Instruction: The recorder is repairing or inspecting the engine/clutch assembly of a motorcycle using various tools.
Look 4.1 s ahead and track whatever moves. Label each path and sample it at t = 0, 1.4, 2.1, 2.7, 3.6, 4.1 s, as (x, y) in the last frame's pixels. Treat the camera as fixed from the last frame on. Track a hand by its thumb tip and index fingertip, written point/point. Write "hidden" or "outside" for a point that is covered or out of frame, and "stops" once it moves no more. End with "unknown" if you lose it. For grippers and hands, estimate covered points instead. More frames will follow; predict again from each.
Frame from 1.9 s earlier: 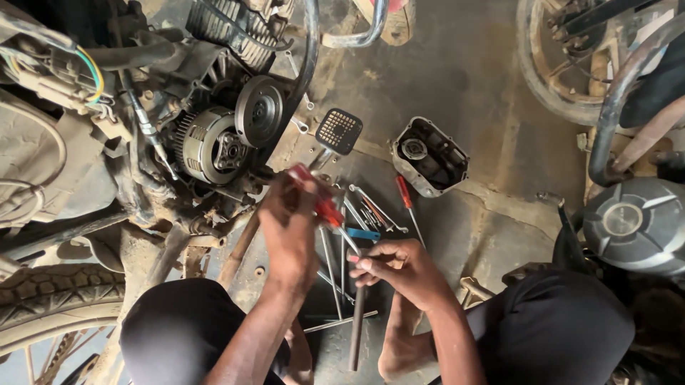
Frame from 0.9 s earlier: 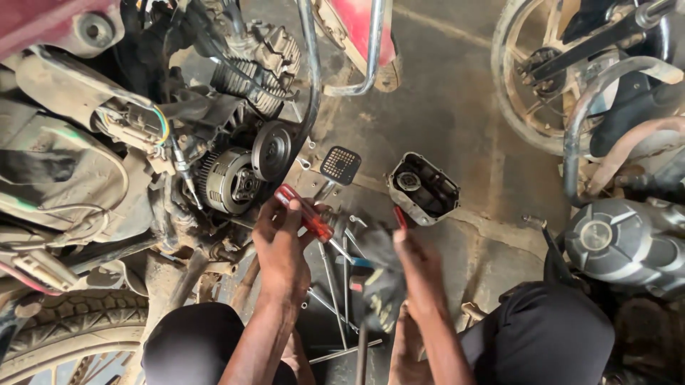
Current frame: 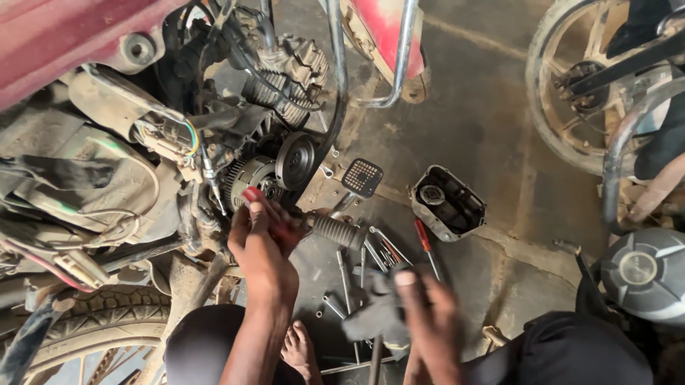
large screwdriver with translucent red handle: (289, 231) (305, 263) (284, 260) (283, 259) stops
dark grey cleaning rag: (382, 312) (297, 205) (293, 218) (287, 207) (292, 207) (297, 213)
left hand: (258, 204)/(267, 200) (299, 222)/(302, 230) (272, 221)/(270, 232) (268, 218)/(266, 233) (271, 219)/(271, 233) (274, 219)/(274, 227)
right hand: (399, 281)/(396, 282) (300, 177)/(298, 155) (287, 172)/(287, 170) (307, 155)/(319, 157) (301, 156)/(298, 139) (301, 157)/(305, 146)

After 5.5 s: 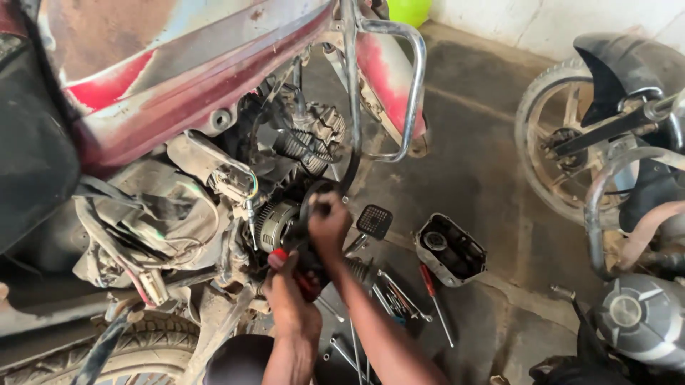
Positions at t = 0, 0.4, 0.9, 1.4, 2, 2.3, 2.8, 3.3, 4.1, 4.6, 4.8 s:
large screwdriver with translucent red handle: (309, 289) (310, 283) (315, 276) (310, 275) (294, 255) (300, 260) (327, 266) (321, 270) (320, 265) stops
dark grey cleaning rag: (307, 237) (306, 227) (319, 228) (305, 219) (303, 197) (295, 196) (310, 272) (286, 213) (274, 204) (291, 194) (269, 215)
left hand: (294, 253)/(294, 256) (297, 249)/(295, 252) (302, 246)/(296, 248) (293, 245)/(289, 250) (299, 248)/(301, 246) (308, 249)/(302, 241) (340, 259)/(330, 258) (331, 262)/(312, 249) (334, 260)/(322, 244) (324, 262)/(315, 248) (331, 263)/(321, 251)
right hand: (313, 198)/(315, 201) (313, 192)/(308, 183) (326, 208)/(343, 195) (329, 213)/(339, 188) (305, 191)/(310, 183) (291, 230)/(289, 208) (339, 273)/(330, 266) (279, 238)/(286, 203) (270, 242)/(271, 202) (276, 212)/(281, 213) (269, 248)/(267, 234)

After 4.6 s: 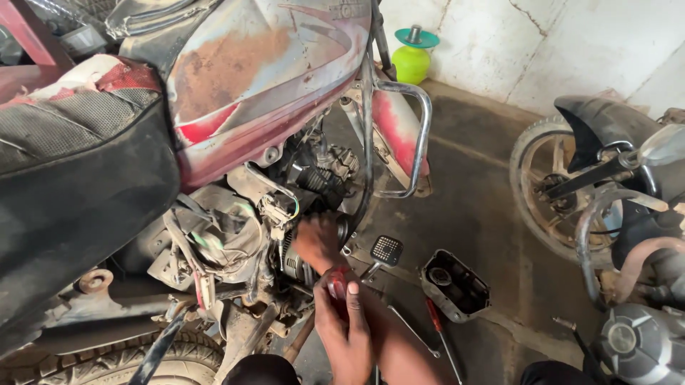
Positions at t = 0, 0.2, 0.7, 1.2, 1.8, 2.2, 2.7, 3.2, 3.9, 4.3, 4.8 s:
large screwdriver with translucent red handle: (339, 288) (340, 289) (344, 292) (351, 297) (404, 354) (396, 368) (413, 333) (419, 334) (378, 346) (380, 362) (380, 362)
dark grey cleaning rag: (316, 222) (296, 241) (367, 293) (453, 356) (453, 356) (453, 356) (453, 356) (453, 356) (453, 356) (439, 354) (509, 267)
flat grey ring gasket: hidden hidden hidden hidden hidden hidden hidden hidden (375, 288) (380, 292) (402, 312)
left hand: (350, 285)/(340, 272) (356, 286)/(346, 274) (353, 283)/(345, 273) (326, 273)/(332, 272) (383, 334)/(386, 334) (377, 353)/(376, 353) (377, 320)/(360, 310) (376, 296)/(374, 290) (380, 294)/(371, 289) (387, 297)/(379, 287) (389, 297)/(392, 287)
right hand: (298, 239)/(302, 240) (290, 273)/(288, 260) (343, 301)/(327, 298) outside (390, 381)/(396, 380) (387, 359)/(388, 350) (388, 336)/(387, 333) (400, 323)/(399, 330) (365, 355)/(371, 356) (401, 360)/(410, 345) (497, 257)/(488, 252)

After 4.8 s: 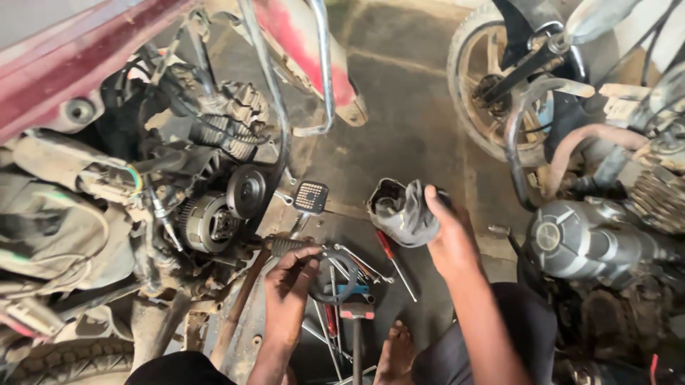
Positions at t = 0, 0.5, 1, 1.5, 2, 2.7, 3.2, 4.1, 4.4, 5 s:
dark grey cleaning rag: (413, 217) (312, 278) (362, 246) (246, 279) (272, 320) (255, 265) (248, 268) (229, 368) (350, 274) (346, 266)
flat grey ring gasket: (333, 277) (306, 281) (316, 274) (310, 292) (293, 272) (296, 273) (291, 274) (285, 276) (276, 280) (306, 282)
left hand: (316, 264)/(319, 251) (308, 267)/(314, 257) (303, 262)/(310, 249) (300, 270)/(314, 270) (273, 261)/(288, 246) (273, 266)/(304, 252) (267, 265)/(304, 253) (235, 260)/(290, 234) (229, 259)/(284, 235) (289, 265)/(321, 248)
right hand: (432, 195)/(424, 191) (358, 240)/(354, 230) (397, 239)/(396, 225) (326, 278)/(320, 254) (352, 273)/(349, 259) (312, 285)/(319, 247) (312, 281)/(314, 239) (336, 305)/(322, 295) (410, 237)/(391, 231) (410, 231)/(387, 221)

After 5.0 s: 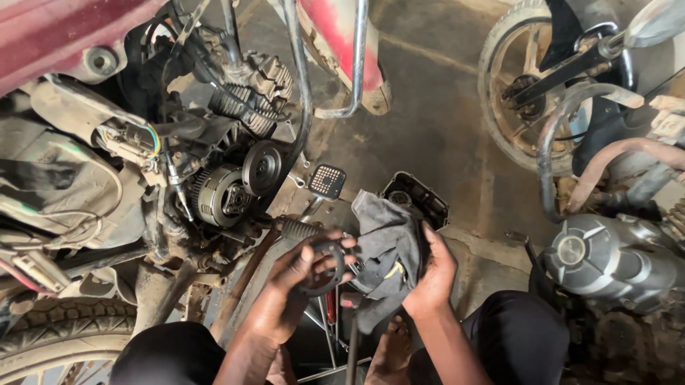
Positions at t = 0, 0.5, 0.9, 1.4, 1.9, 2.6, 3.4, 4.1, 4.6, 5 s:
dark grey cleaning rag: (385, 257) (354, 296) (336, 296) (318, 314) (292, 310) (361, 284) (276, 338) (364, 292) (377, 282) (368, 283)
flat grey ring gasket: (320, 267) (302, 257) (302, 260) (301, 264) (295, 259) (270, 261) (274, 270) (266, 273) (288, 262) (312, 268)
left hand: (306, 248)/(337, 235) (256, 240)/(313, 209) (252, 245)/(311, 209) (254, 248)/(311, 210) (237, 247)/(304, 211) (207, 243)/(280, 206) (216, 241)/(288, 213) (195, 244)/(281, 211) (240, 238)/(288, 229) (286, 246)/(292, 248)
right hand: (429, 227)/(407, 214) (379, 297)/(374, 273) (350, 306)/(356, 276) (336, 332)/(334, 300) (303, 335)/(304, 296) (393, 279)/(388, 254) (291, 351)/(275, 321) (401, 259)/(375, 244) (424, 250)/(406, 241) (404, 245)/(385, 240)

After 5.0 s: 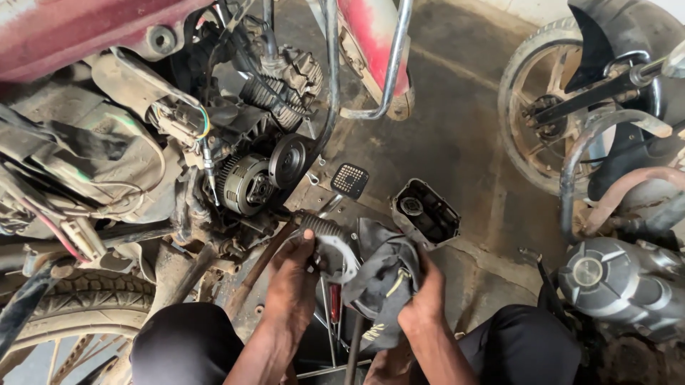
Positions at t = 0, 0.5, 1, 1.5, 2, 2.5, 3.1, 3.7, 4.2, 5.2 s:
dark grey cleaning rag: (383, 280) (368, 275) (362, 274) (360, 277) (335, 274) (339, 280) (342, 269) (397, 249) (407, 259) (408, 265)
flat grey ring gasket: (332, 259) (346, 254) (345, 258) (340, 255) (321, 242) (320, 245) (330, 251) (279, 235) (289, 246) (305, 255)
left hand: (309, 235)/(314, 238) (330, 239)/(331, 237) (339, 243)/(347, 239) (355, 262)/(351, 238) (331, 249)/(327, 227) (331, 248)/(329, 227) (334, 257)/(342, 232) (271, 227)/(276, 219) (282, 231)/(289, 227) (298, 241)/(305, 239)
right hand: (421, 246)/(404, 239) (409, 238)/(385, 230) (370, 255)/(365, 241) (370, 251)/(366, 245) (361, 263)/(365, 257) (360, 266)/(362, 259) (368, 256)/(347, 255) (419, 242)/(402, 217) (424, 242)/(411, 236) (444, 261)/(428, 245)

